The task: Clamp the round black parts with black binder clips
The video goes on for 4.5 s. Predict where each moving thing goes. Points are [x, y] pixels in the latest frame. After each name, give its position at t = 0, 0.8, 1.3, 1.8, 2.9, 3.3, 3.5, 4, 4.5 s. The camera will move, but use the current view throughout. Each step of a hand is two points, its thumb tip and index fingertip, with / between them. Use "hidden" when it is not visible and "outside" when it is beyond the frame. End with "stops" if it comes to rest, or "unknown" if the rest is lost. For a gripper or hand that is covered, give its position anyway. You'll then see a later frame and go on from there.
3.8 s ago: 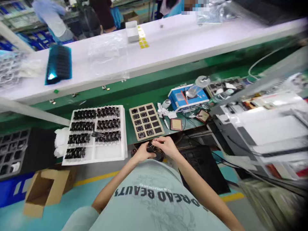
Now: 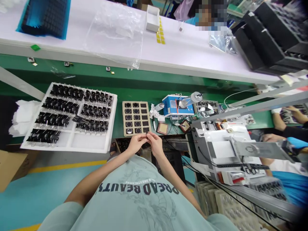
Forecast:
bunch of black binder clips: hidden hidden [43, 143] [73, 140] [145, 133] [140, 137] [138, 136] [136, 142] [139, 146]
left hand: [149, 140]/[150, 137] [98, 146]/[94, 150] [55, 145]/[51, 143] unknown
right hand: [148, 134]/[147, 133] [146, 131]/[148, 131] [146, 137]/[148, 136] [141, 134]/[140, 135] [149, 141]/[148, 143] [133, 149]/[136, 155] [132, 154]/[135, 157] [144, 138]/[141, 136] [150, 136]/[147, 135]

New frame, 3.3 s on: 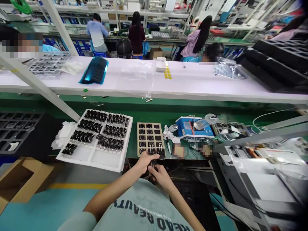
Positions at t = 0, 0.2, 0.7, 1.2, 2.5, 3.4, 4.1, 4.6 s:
bunch of black binder clips: [155, 155] [152, 155] [151, 160] [154, 166] hidden hidden hidden hidden
round black part: hidden hidden hidden hidden [190, 169] [161, 144] stops
round black part: hidden hidden hidden hidden [173, 164] [142, 159] [130, 158] [145, 150]
left hand: [161, 156]/[157, 153] [156, 153]/[152, 151] [152, 166]/[151, 157] [158, 173]/[158, 161] [171, 160]/[172, 160] [140, 155]/[143, 156] [130, 154]/[133, 154] [144, 148]/[145, 148]
right hand: [147, 166]/[150, 174] [146, 173]/[149, 177] [159, 156]/[156, 155] [165, 156]/[162, 154] [185, 169]/[190, 168] [159, 144]/[163, 144] [159, 143]/[162, 146] [163, 145]/[164, 144]

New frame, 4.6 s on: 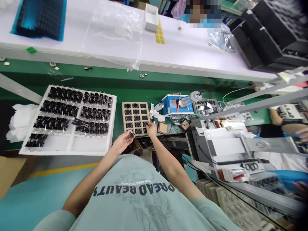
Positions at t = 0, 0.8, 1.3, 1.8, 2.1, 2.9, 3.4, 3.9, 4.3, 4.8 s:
round black part: [131, 135] [149, 121] [145, 120] [145, 116] stops
bunch of black binder clips: [37, 140] [37, 140] [37, 140] [37, 140] [37, 140] [55, 141] [132, 135] [138, 138] [136, 132] [131, 129]
left hand: [130, 132]/[131, 132] [123, 137]/[124, 138] [114, 138]/[115, 139] [109, 144]/[109, 144] [71, 152]/[70, 151] [60, 138]/[60, 142] [131, 136]/[128, 132] [144, 138]/[139, 134] [141, 133]/[136, 131] [133, 132]/[130, 130]
right hand: [148, 126]/[149, 124] [148, 119]/[150, 120] [145, 119]/[146, 119] [146, 122]/[148, 121] [144, 124]/[148, 124] [118, 131]/[117, 132] [141, 135]/[138, 140] [140, 145]/[141, 143] [134, 146]/[135, 148] [137, 146]/[141, 146]

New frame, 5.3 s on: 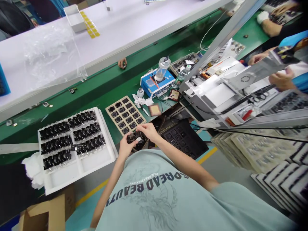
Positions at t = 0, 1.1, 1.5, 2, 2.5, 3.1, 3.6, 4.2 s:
round black part: hidden [149, 133] [169, 121] [149, 120] [132, 111] [131, 110] [131, 110] [128, 103]
round black part: hidden hidden [150, 128] [140, 133] [124, 151] [124, 147] [123, 150] [124, 140]
left hand: [139, 141]/[133, 133] [146, 135]/[145, 133] [154, 122]/[153, 122] [141, 125]/[142, 126] [112, 146]/[115, 146] [106, 143]/[111, 143] [105, 146]/[110, 146] [105, 139]/[108, 138]
right hand: [136, 126]/[136, 130] [145, 137]/[144, 130] [165, 122]/[168, 117] [146, 124]/[148, 122] [131, 115]/[134, 110] [131, 111]/[135, 110] [129, 112]/[133, 109] unknown

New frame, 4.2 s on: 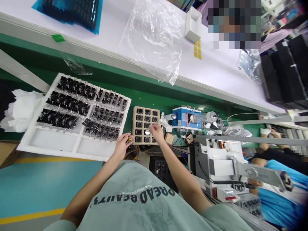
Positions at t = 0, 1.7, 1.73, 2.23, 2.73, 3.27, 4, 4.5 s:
round black part: [129, 139] [162, 105] stops
clear plastic tray: hidden hidden hidden [239, 219] [241, 220] [241, 223] outside hidden

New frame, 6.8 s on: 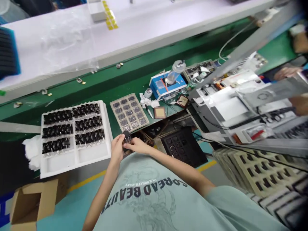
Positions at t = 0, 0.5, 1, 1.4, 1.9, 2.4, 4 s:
round black part with binder clips: [127, 137] [139, 138] [161, 132] [143, 125] [128, 132] [127, 132] hidden
left hand: [125, 135]/[125, 136] [131, 134]/[130, 134] [142, 140]/[143, 137] [126, 142]/[127, 142] [108, 152]/[111, 152] [107, 151]/[108, 150] [123, 143]/[119, 138]
right hand: [124, 146]/[130, 149] [135, 147]/[136, 134] [159, 135]/[161, 131] [141, 129]/[142, 123] [128, 134]/[132, 133] [130, 134]/[131, 132] [126, 135]/[128, 137]

